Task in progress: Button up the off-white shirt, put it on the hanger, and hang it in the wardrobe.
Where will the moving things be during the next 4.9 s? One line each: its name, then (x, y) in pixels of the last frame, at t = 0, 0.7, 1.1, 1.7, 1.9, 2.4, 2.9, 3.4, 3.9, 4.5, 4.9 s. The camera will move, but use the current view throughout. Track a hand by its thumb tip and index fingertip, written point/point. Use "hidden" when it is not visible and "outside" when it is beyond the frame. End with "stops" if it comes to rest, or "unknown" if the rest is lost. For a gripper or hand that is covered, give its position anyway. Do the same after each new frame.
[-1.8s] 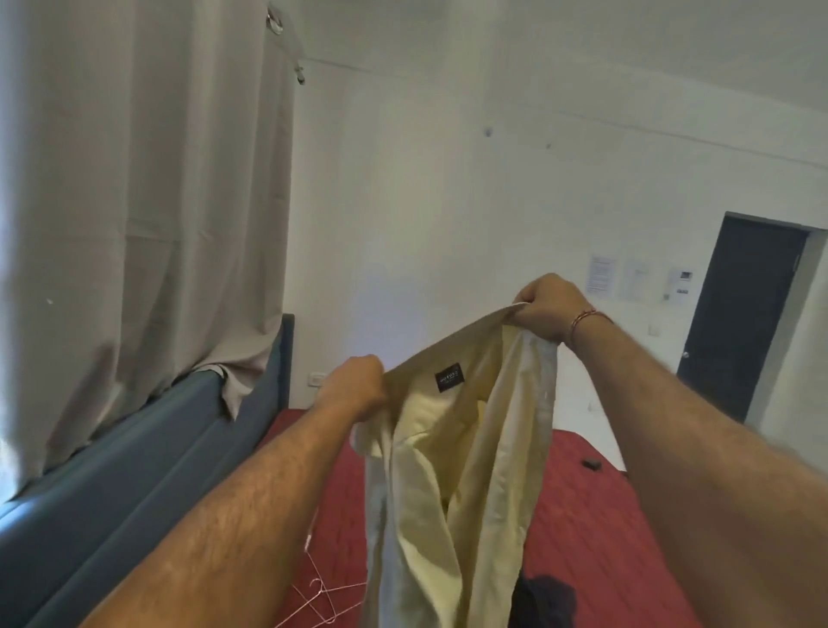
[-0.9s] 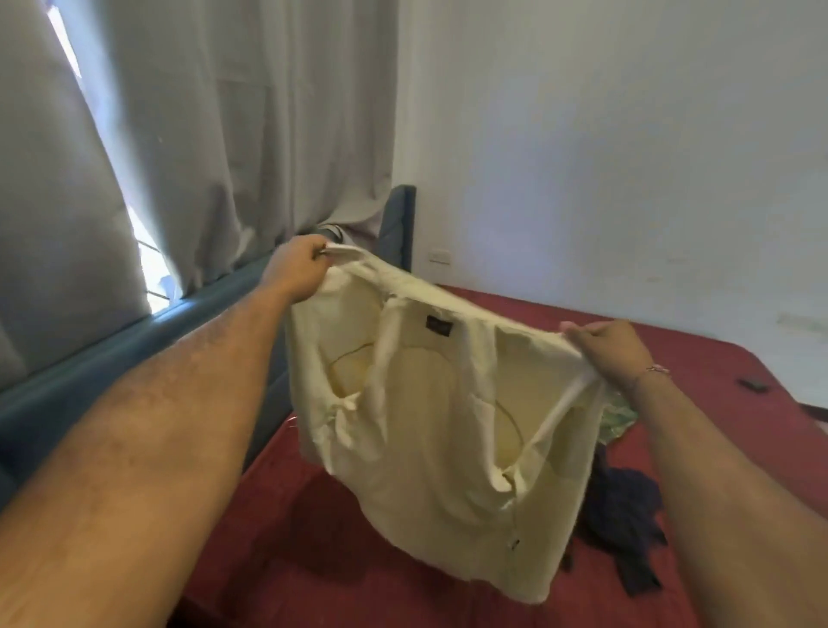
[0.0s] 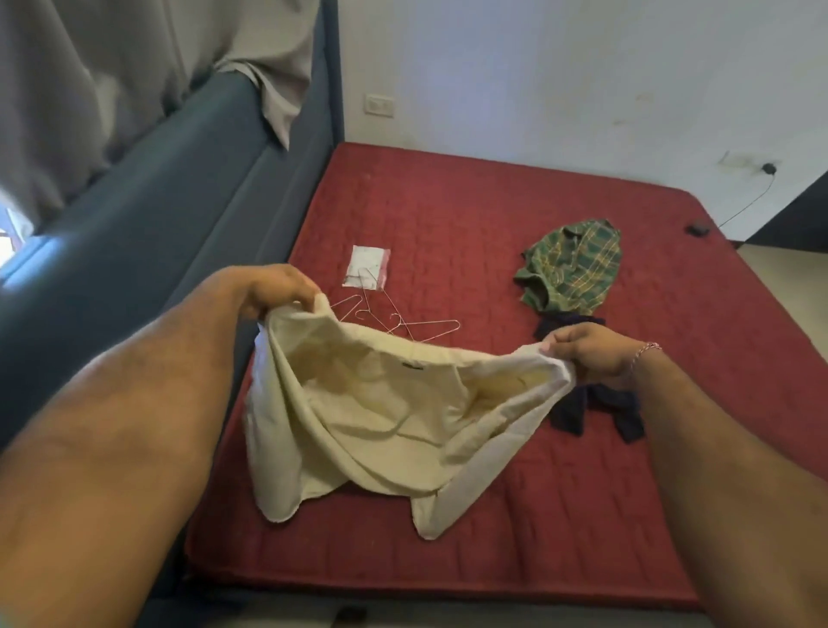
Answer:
off-white shirt: (395, 421) (455, 434) (378, 473) (372, 480) (372, 476) (376, 494) (384, 504) (382, 503) (382, 503) (382, 504) (373, 505)
left hand: (305, 314)/(315, 321) (411, 290)/(416, 286) (424, 446)/(429, 443) (422, 448)/(420, 444) (421, 446)/(420, 447) (420, 464)/(417, 465) (433, 495)/(431, 499) (432, 495)/(432, 499) (429, 493)/(431, 494) (426, 491)/(432, 494) (409, 482)/(417, 484)
right hand: (538, 353)/(543, 365) (543, 318)/(543, 330) (453, 452)/(458, 460) (451, 453)/(455, 462) (449, 452)/(453, 461) (444, 468)/(449, 470) (437, 497)/(440, 499) (436, 496)/(438, 494) (435, 499)/(435, 499) (438, 498)/(438, 495) (424, 502)/(425, 500)

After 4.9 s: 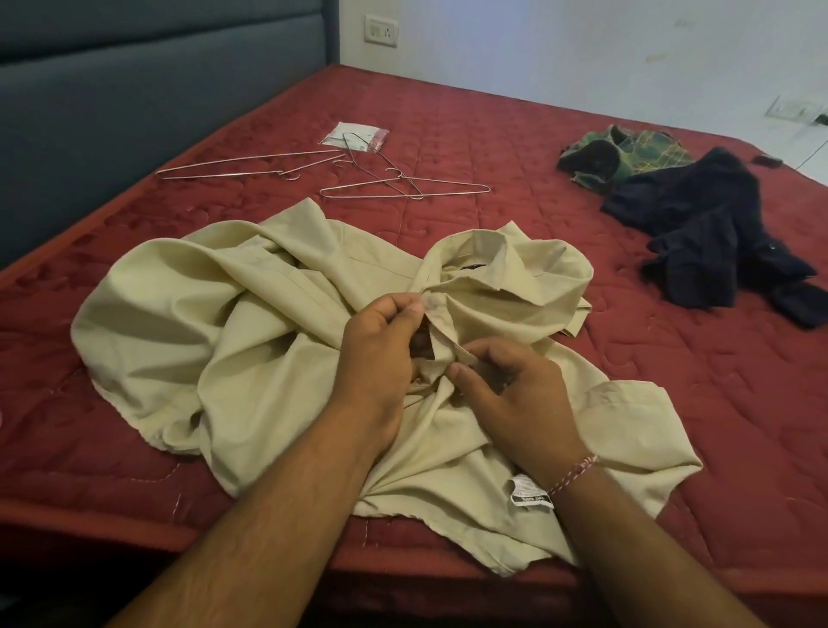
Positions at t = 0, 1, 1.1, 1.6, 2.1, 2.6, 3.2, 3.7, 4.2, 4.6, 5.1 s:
off-white shirt: (334, 363) (435, 311) (411, 340) (435, 385) (430, 389) (360, 356) (345, 357) (344, 351) (345, 357) (354, 362) (345, 359)
left hand: (419, 312)/(438, 308) (421, 33)/(431, 34) (433, 160)/(442, 160) (427, 329)/(413, 348) (426, 321)/(424, 316) (453, 370)/(483, 369) (457, 365)/(446, 375) (450, 382)/(445, 384) (477, 345)/(466, 353) (469, 352)/(471, 359) (464, 345)/(464, 352)
right hand: (452, 369)/(456, 361) (598, 102)/(597, 118) (579, 195)/(582, 215) (515, 328)/(557, 368) (503, 340)/(515, 340) (498, 351)/(507, 357) (485, 355)/(498, 361) (488, 359)/(500, 365) (487, 353)/(496, 355) (475, 363)/(485, 366) (484, 362)/(479, 350)

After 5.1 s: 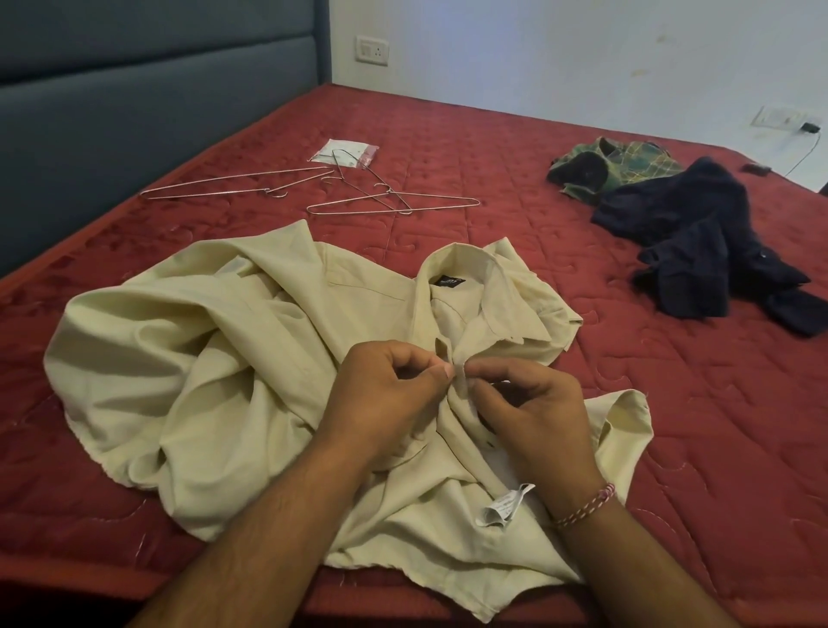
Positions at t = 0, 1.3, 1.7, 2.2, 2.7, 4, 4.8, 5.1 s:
off-white shirt: (323, 382) (322, 381) (316, 383) (413, 401) (397, 425) (312, 375) (317, 379) (312, 370)
left hand: (447, 365)/(448, 371) (448, 371)/(452, 371) (449, 370)/(451, 369) (421, 430)/(398, 441) (426, 366)/(414, 357) (437, 389)/(438, 398) (430, 391)/(443, 402) (422, 378)/(427, 395)
right hand: (469, 381)/(462, 370) (461, 380)/(463, 363) (459, 375)/(463, 363) (481, 435)/(505, 441) (445, 389)/(441, 400) (474, 394)/(449, 389) (447, 402)/(445, 399) (460, 389)/(456, 393)

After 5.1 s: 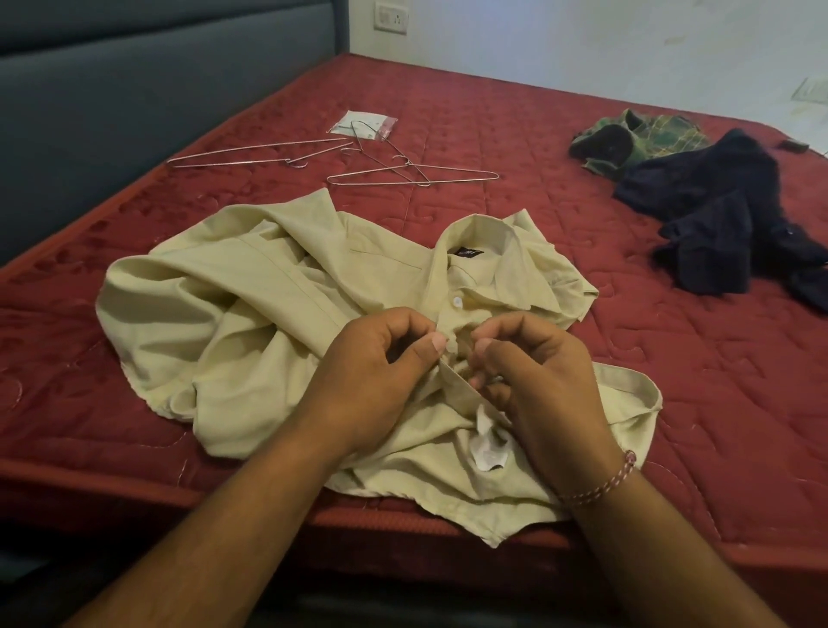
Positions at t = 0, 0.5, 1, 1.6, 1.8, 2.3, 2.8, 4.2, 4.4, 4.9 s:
off-white shirt: (339, 326) (399, 367) (444, 231) (382, 290) (370, 309) (340, 298) (348, 306) (361, 320) stops
left hand: (442, 336)/(446, 353) (415, 297)/(409, 308) outside (423, 357)/(422, 350) (415, 366)/(422, 359) (425, 360)/(424, 354) (439, 393)/(444, 391) (438, 389)/(441, 376) (439, 390)/(440, 383) (442, 399)/(439, 398)
right hand: (477, 349)/(474, 352) (535, 336)/(533, 343) outside (483, 365)/(475, 374) (475, 389)/(478, 381) (443, 367)/(451, 352) (457, 404)/(458, 392) (463, 402)/(467, 388) (461, 398)/(468, 392) (453, 406)/(454, 404)

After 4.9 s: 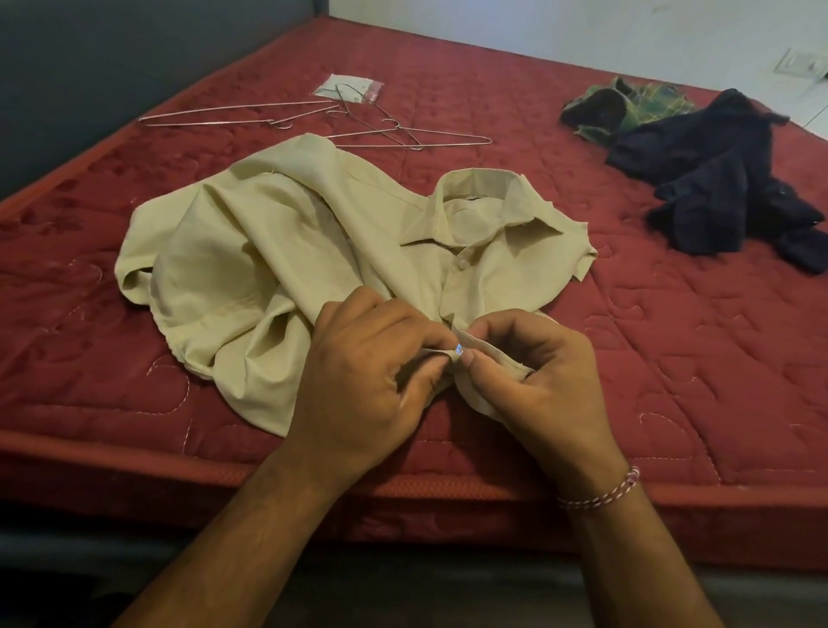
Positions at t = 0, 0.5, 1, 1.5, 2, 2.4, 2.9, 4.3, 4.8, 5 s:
off-white shirt: (362, 265) (357, 272) (355, 276) (355, 277) (356, 277) (361, 271) (389, 234) (379, 237) (375, 243) (372, 250)
left hand: (449, 348)/(446, 347) (454, 348)/(458, 340) (451, 351)/(463, 327) (449, 355)/(455, 346) (455, 362)/(444, 366) (423, 332)/(421, 330) (352, 77)/(358, 77) (431, 316)/(434, 310) (427, 319)/(430, 315) (421, 333)/(430, 279)
right hand: (460, 357)/(461, 354) (467, 357)/(473, 342) (463, 361)/(466, 342) (473, 352)/(476, 336) (482, 349)/(474, 334) (472, 351)/(480, 342) (653, 109)/(646, 135) (457, 330)/(456, 326) (453, 339)/(452, 334) (445, 343)/(447, 348)

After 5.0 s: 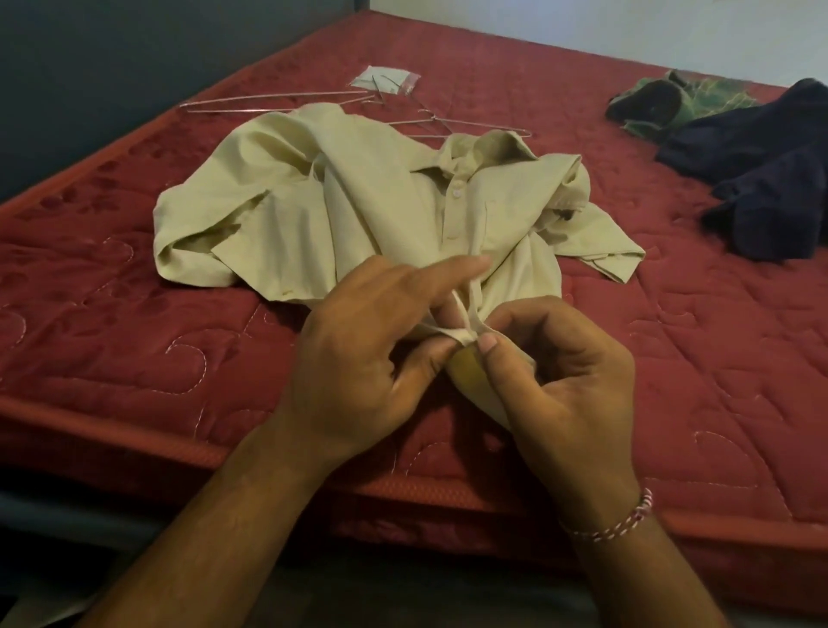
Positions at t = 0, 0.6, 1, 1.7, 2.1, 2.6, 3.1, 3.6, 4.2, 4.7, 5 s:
off-white shirt: (404, 230) (401, 235) (401, 232) (392, 221) (446, 182) (447, 115) (422, 237) (424, 250) (424, 248) (419, 252) (413, 255)
left hand: (453, 323)/(466, 265) (453, 330)/(441, 324) (454, 334)/(449, 334) (369, 323)/(361, 317) (363, 24)/outside (510, 154)/(496, 140) (472, 314)/(471, 307) (478, 322)/(474, 313) (484, 331)/(473, 284) (476, 327)/(458, 332) (471, 316)/(463, 323)
right hand: (479, 336)/(481, 342) (462, 346)/(469, 328) (482, 340)/(487, 332) (476, 331)/(505, 337) (638, 117)/(644, 137) (604, 190)/(613, 203) (516, 327)/(500, 322) (508, 331)/(495, 318) (504, 338)/(501, 325) (492, 349)/(503, 342) (497, 336)/(505, 335)

